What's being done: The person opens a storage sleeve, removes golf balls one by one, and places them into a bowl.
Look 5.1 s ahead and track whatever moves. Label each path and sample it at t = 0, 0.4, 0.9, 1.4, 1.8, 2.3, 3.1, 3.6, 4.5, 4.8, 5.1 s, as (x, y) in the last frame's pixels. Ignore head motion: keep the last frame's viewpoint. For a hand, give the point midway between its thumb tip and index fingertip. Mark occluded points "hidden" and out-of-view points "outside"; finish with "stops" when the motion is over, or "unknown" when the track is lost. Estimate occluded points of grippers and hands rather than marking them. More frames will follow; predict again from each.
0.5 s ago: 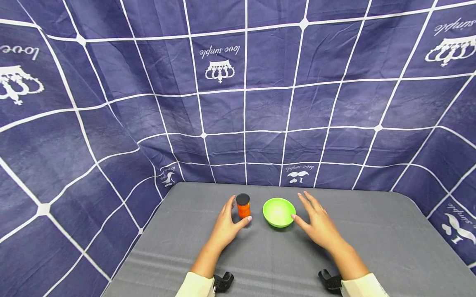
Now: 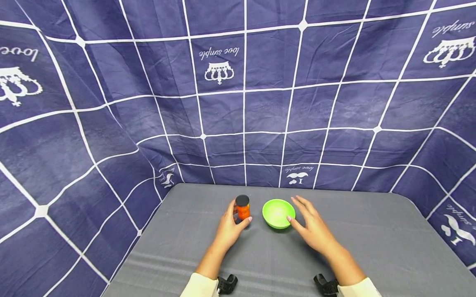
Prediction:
clear plastic storage sleeve: (243, 212) (243, 214) (249, 218) (252, 223) (254, 225) stops
black round cap: (242, 200) (243, 202) (255, 208) (264, 215) (268, 218) (270, 223) (272, 225) (272, 224) stops
orange golf ball: (242, 209) (243, 210) (252, 214) (258, 219) (261, 222) stops
orange golf ball: (243, 215) (243, 217) (248, 221) (250, 224) (253, 227) stops
left hand: (242, 211) (243, 211) (252, 217) (258, 223) (261, 226) stops
right hand: (288, 210) (282, 217) (274, 220) (268, 220) (266, 223) (266, 227) stops

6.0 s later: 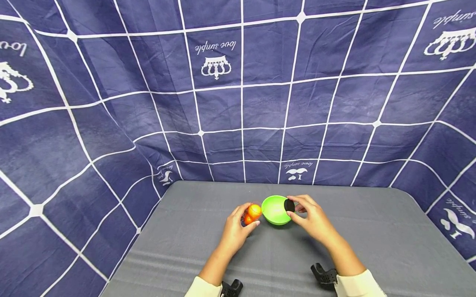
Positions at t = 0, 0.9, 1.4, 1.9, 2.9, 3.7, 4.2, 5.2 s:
black round cap: (289, 205) (305, 210) (307, 219) stops
orange golf ball: (254, 211) (245, 206) (244, 206) (243, 206) (246, 207) (249, 206) (256, 209) (265, 214)
left hand: (254, 216) (245, 211) (243, 210) (242, 211) (244, 213) (246, 213) (252, 215) (260, 218)
right hand: (287, 208) (303, 211) (304, 223) (304, 225) (306, 212) (302, 204) (292, 204) (275, 215)

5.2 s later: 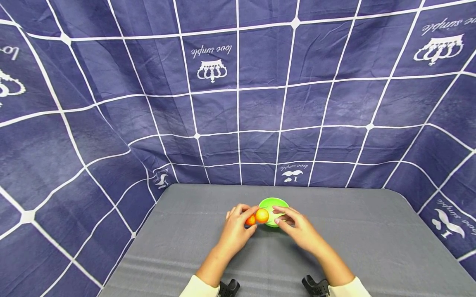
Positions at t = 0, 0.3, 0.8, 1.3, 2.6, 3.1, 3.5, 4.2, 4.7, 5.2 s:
clear plastic storage sleeve: (252, 219) (252, 219) (252, 216) (252, 217) (253, 221) (250, 220) (246, 217) stops
orange golf ball: (262, 216) (261, 217) (263, 219) (269, 220) (270, 218) (272, 213) (274, 208) (272, 207) (270, 212) (269, 214)
blue golf ball: (245, 225) (246, 223) (247, 219) (247, 215) hidden hidden hidden (238, 222) stops
left hand: (256, 220) (255, 221) (255, 220) (254, 221) (255, 222) (253, 220) (250, 217) (245, 213) stops

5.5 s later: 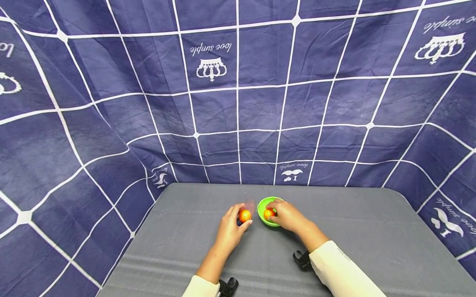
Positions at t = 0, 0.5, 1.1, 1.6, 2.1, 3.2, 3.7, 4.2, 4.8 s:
orange golf ball: (245, 215) (245, 216) (247, 215) (247, 215) (247, 213) (249, 209) (260, 213) (268, 215) (270, 214)
blue golf ball: (239, 223) (240, 223) (241, 222) (241, 222) (243, 220) hidden (248, 208) (255, 212) (257, 214)
right hand: (267, 217) (268, 217) (266, 211) (270, 205) (272, 206) (268, 215) stops

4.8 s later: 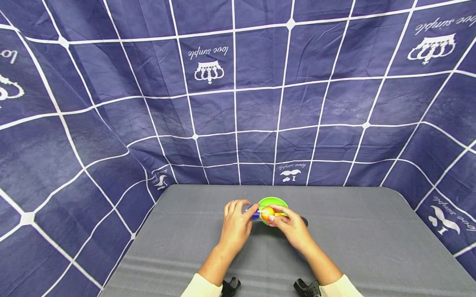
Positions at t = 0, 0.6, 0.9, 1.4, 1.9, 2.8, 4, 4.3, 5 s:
blue golf ball: (255, 214) hidden hidden hidden (239, 220) (239, 221) (239, 221) (239, 220) hidden

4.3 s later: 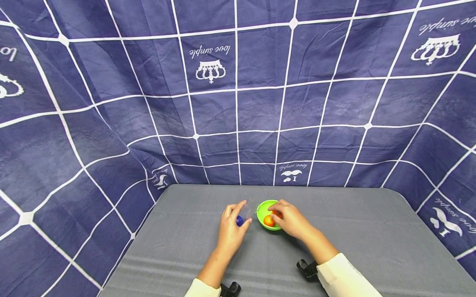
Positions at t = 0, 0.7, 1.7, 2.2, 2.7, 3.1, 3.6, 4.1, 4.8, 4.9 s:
blue golf ball: (239, 220) hidden (246, 210) (265, 216) (267, 215) (268, 214) (270, 210) (275, 206) (278, 209) (278, 210)
right hand: (268, 216) (268, 211) (266, 218) (266, 219) (267, 218) (268, 215) (271, 211) (275, 207) (275, 211) (275, 212)

